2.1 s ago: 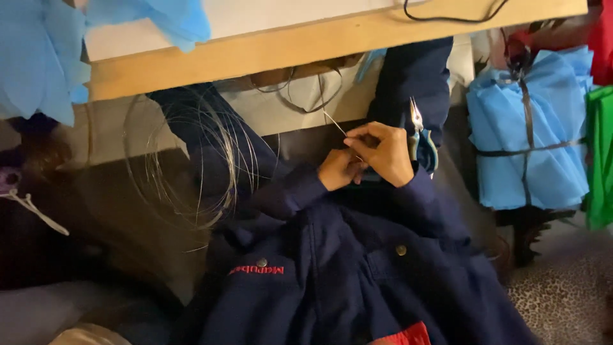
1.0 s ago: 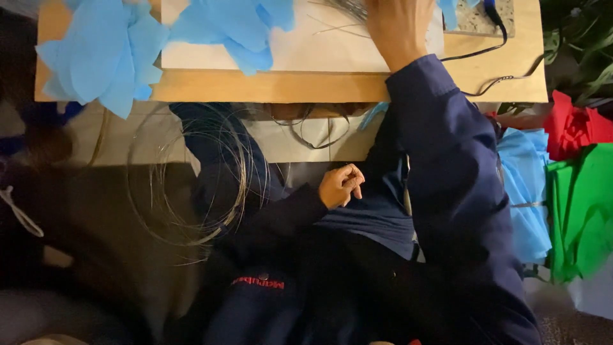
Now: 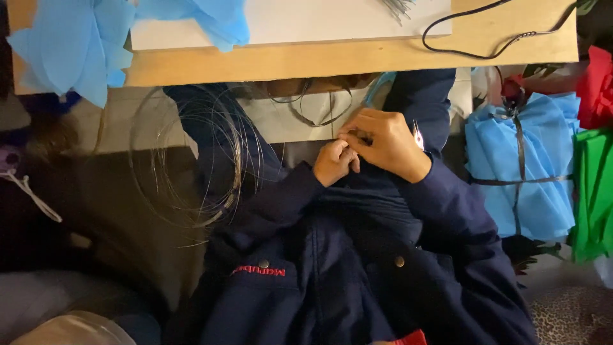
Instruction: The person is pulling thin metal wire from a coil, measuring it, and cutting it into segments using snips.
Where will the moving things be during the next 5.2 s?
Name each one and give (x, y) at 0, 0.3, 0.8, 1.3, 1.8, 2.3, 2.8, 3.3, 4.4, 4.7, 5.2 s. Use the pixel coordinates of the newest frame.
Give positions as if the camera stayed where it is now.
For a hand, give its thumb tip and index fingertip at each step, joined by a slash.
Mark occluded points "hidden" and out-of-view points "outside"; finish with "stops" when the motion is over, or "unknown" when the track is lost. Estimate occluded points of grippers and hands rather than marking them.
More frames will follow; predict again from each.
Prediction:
bundle of cut wires: (395, 8) (395, 8) (395, 8) (395, 8) (395, 8) outside (333, 17) (339, 47) (612, 259) (607, 268) (596, 268)
short measuring wire: (339, 134) (377, 112) (410, 104) (398, 103) hidden hidden hidden hidden (344, 150) (350, 151) (351, 150)
left hand: (361, 150)/(356, 153) (358, 135)/(358, 147) (359, 133)/(361, 144) (359, 133)/(360, 148) (342, 132)/(337, 129) (323, 132)/(331, 133) (323, 133)/(329, 135) (327, 133)/(330, 142) (329, 130)/(332, 134) stops
right hand: (342, 136)/(343, 132) (377, 127)/(376, 126) (385, 121)/(384, 124) (385, 121)/(383, 117) (371, 128)/(363, 117) outside (335, 10)/(336, 3) (344, 40)/(340, 32) outside outside outside

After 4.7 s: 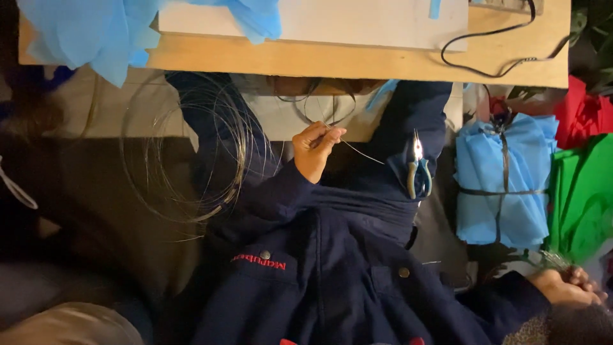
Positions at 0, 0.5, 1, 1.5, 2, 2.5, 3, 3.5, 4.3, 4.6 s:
bundle of cut wires: (571, 273) (563, 272) (558, 272) hidden hidden hidden hidden hidden hidden hidden
short measuring wire: (356, 150) (358, 149) (358, 151) (363, 156) (368, 145) (358, 140) (361, 148) (367, 159) (369, 163) (370, 156)
left hand: (340, 130)/(342, 131) (339, 129)/(342, 132) (338, 131)/(342, 132) (350, 135)/(352, 138) (365, 146)/(366, 141) (357, 138)/(363, 144) (360, 151)/(370, 171) (369, 158)/(361, 192) (363, 167)/(367, 185) (363, 163)/(368, 168)
right hand: outside/(609, 308) (584, 293)/(585, 298) (587, 232)/(597, 236) (511, 202)/(528, 205) (364, 156)/(363, 154) (359, 145)/(362, 145) (375, 140)/(374, 139) (379, 153)/(376, 150) (374, 155)/(377, 156) (379, 145)/(381, 150)

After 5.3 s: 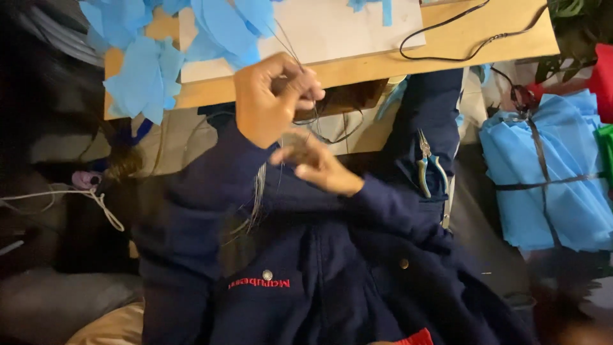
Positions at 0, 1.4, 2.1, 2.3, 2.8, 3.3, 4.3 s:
blue-handled needle-nose pliers: (428, 161) (428, 161) (428, 161) (428, 161) (428, 161) (430, 158) (370, 173)
coil of thin silver wire: (239, 182) (225, 171) (223, 174) (225, 175) (225, 175) (228, 174) (230, 171)
short measuring wire: (292, 56) (291, 105) (309, 117) (324, 125) (341, 139) stops
left hand: (313, 72)/(310, 91) (305, 102)/(309, 106) (318, 117)/(322, 119) (338, 125)/(339, 126) (351, 136)/(350, 142) (339, 137)/(342, 140) (335, 136)/(337, 139)
right hand: (302, 163)/(289, 121) (376, 136)/(359, 129) (350, 131)/(355, 135) (356, 133)/(358, 136) (366, 143)/(371, 137) (414, 174)/(433, 169) (358, 194)/(357, 181)

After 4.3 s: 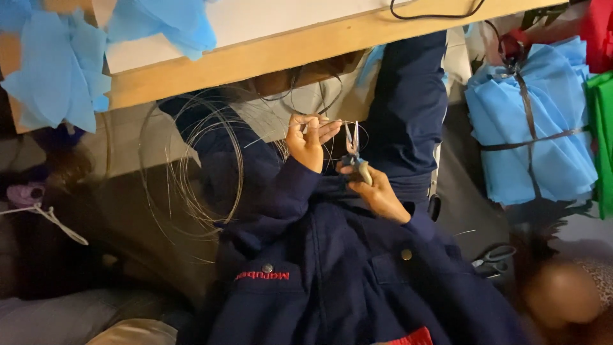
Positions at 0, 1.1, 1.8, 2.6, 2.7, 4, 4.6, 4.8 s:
blue-handled needle-nose pliers: (355, 157) (353, 140) (357, 140) (357, 141) (358, 141) (374, 164) (428, 125) (417, 127)
left hand: (312, 118)/(315, 121) (314, 123)/(317, 127) (320, 128)/(323, 132) (323, 130)/(326, 134) (323, 130)/(327, 134) (361, 147)/(362, 148) (373, 154)/(373, 159) (370, 157)/(371, 162)
right hand: (345, 181)/(342, 167) (339, 162)/(344, 158) (341, 158)/(355, 155) (337, 153)/(347, 163) (339, 152)/(348, 163) (364, 195)/(364, 175) (420, 135)/(431, 134) (400, 143)/(418, 139)

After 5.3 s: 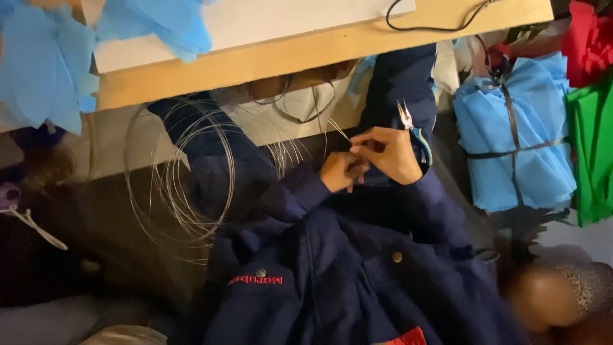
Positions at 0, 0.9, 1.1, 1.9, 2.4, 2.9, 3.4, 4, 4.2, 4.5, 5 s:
coil of thin silver wire: (186, 174) (186, 175) (186, 175) (186, 175) (186, 175) (186, 175) (200, 174) (200, 173) (199, 173) (197, 173) (194, 176)
curved cut wire segment: (349, 140) outside outside hidden hidden hidden hidden hidden hidden hidden hidden
left hand: (367, 172)/(365, 172) (360, 158)/(358, 165) (359, 156)/(357, 164) (353, 184)/(358, 175) (335, 187)/(352, 182) (259, 165)/(250, 154) (291, 187)/(280, 169) (291, 189)/(291, 174) (292, 191)/(291, 176) (284, 198)/(283, 183) (271, 212)/(269, 205)
right hand: (354, 150)/(352, 141) outside outside (343, 138)/(347, 133) (272, 113)/(269, 111) (277, 116)/(276, 116) (338, 76)/(335, 76) (286, 94)/(280, 89) (274, 98)/(267, 92) (288, 88)/(288, 87) (311, 88)/(318, 78)

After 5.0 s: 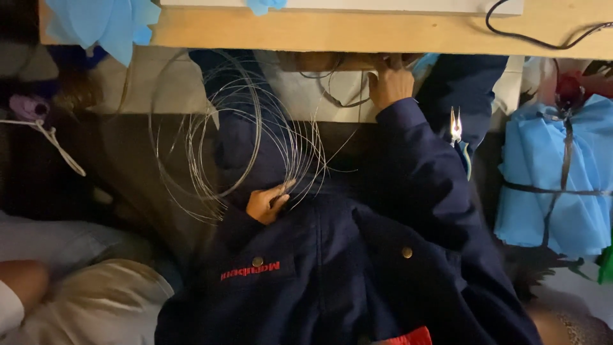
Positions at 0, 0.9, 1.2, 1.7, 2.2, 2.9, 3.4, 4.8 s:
coil of thin silver wire: (225, 137) (227, 140) (220, 144) (209, 144) (205, 137) (199, 142) stops
short measuring wire: hidden hidden hidden (388, 82) (402, 89) (373, 97) (365, 96) (358, 102)
left hand: (295, 194)/(294, 186) (285, 206)/(285, 197) (259, 211)/(260, 201) (252, 146)/(249, 132) (345, 117)/(351, 113) (363, 88)/(367, 87) (343, 97)/(346, 92) (318, 91)/(318, 94)
right hand: (366, 75)/(376, 66) (352, 53)/(340, 56) (382, 46)/(377, 47) (393, 82)/(392, 83) (405, 91)/(407, 93) (392, 87)/(383, 91) (384, 96)/(380, 95) (383, 103)/(380, 102)

